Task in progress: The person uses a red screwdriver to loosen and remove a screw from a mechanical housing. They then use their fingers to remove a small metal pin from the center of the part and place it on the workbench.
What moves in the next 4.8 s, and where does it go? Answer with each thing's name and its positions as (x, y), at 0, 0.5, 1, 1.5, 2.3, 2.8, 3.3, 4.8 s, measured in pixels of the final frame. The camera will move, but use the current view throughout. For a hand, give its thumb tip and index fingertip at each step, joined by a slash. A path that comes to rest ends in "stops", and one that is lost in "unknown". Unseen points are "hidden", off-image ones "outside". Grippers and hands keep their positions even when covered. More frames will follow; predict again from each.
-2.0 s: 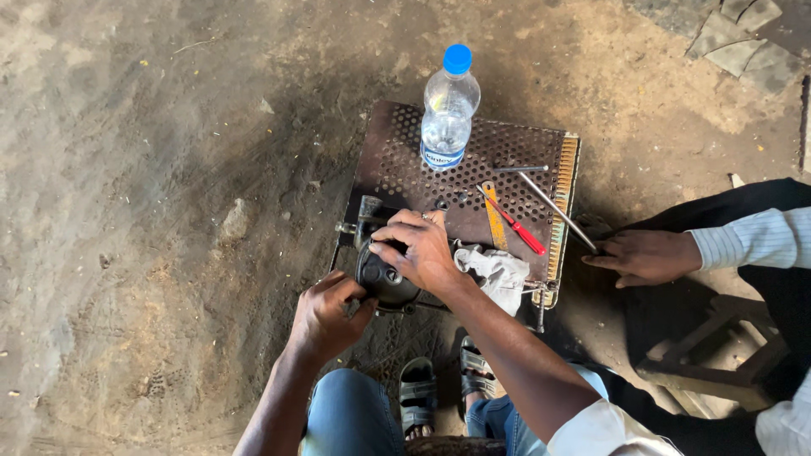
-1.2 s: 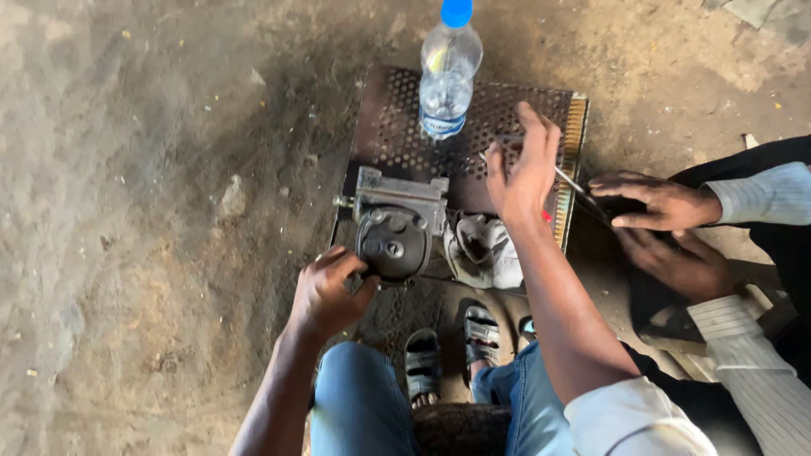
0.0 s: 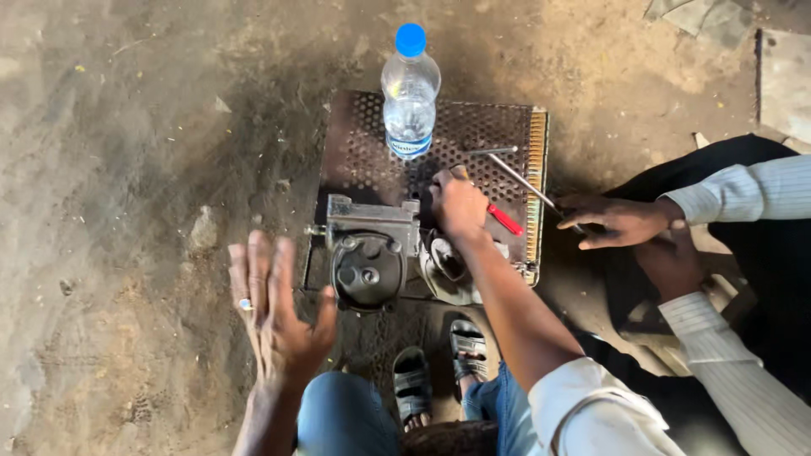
left hand: (333, 276)/(280, 220) (352, 298)/(301, 257) (371, 300)/(347, 239) (376, 304)/(341, 236) (367, 298)/(318, 235) (370, 294)/(329, 234) (371, 288)/(339, 233) (361, 282)/(341, 246)
right hand: (432, 185)/(438, 178) (449, 187)/(460, 182) (427, 284)/(426, 265) (402, 291)/(399, 273) (433, 270)/(436, 253) (417, 274)/(418, 254) (412, 274)/(412, 253) (392, 295)/(407, 283)

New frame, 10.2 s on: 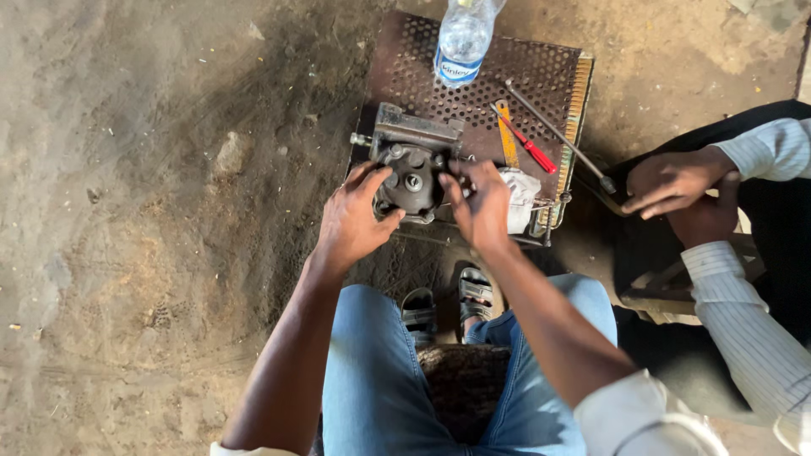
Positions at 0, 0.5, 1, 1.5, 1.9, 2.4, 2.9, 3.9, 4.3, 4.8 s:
left hand: (401, 214)/(388, 168) (399, 220)/(386, 171) (398, 224)/(383, 173) (398, 223)/(385, 174) (397, 220)/(383, 172) (396, 220)/(383, 171) (396, 220)/(383, 171) (395, 165)/(396, 150) (391, 163)/(388, 141) (388, 168)/(386, 155)
right hand: (445, 177)/(454, 164) (435, 170)/(433, 152) (432, 173)/(451, 165) (432, 170)/(442, 157) (434, 172)/(434, 156) (431, 174)/(449, 161) (434, 174)/(434, 153) (428, 183)/(433, 164) (424, 174)/(433, 156) (419, 179)/(430, 163)

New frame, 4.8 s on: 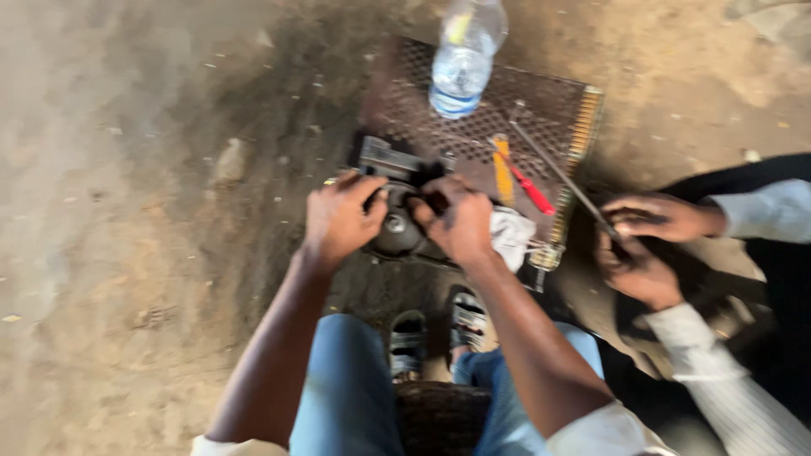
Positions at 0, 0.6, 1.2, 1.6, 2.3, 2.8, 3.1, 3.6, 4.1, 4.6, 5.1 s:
right hand: (415, 206)/(426, 191) (422, 214)/(418, 194) (425, 214)/(419, 193) (430, 208)/(426, 193) (461, 175)/(460, 164) (456, 179)/(450, 166) (462, 174)/(453, 165) stops

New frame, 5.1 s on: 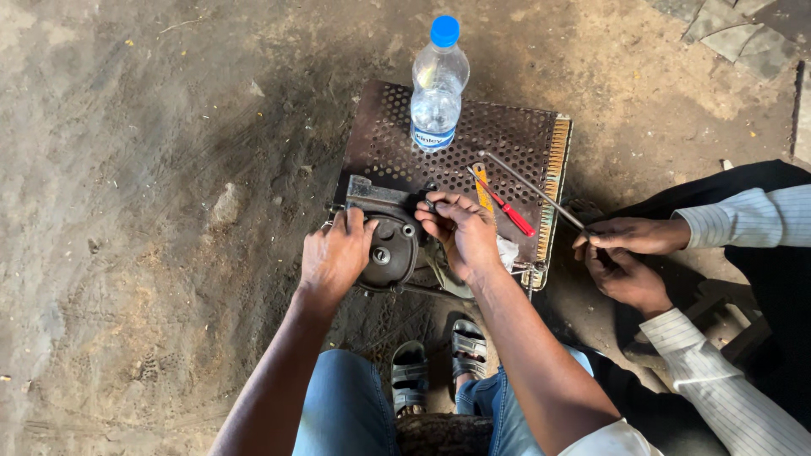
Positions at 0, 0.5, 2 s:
left hand: (374, 224)/(352, 225) (364, 222)/(343, 226) (364, 284)/(341, 265)

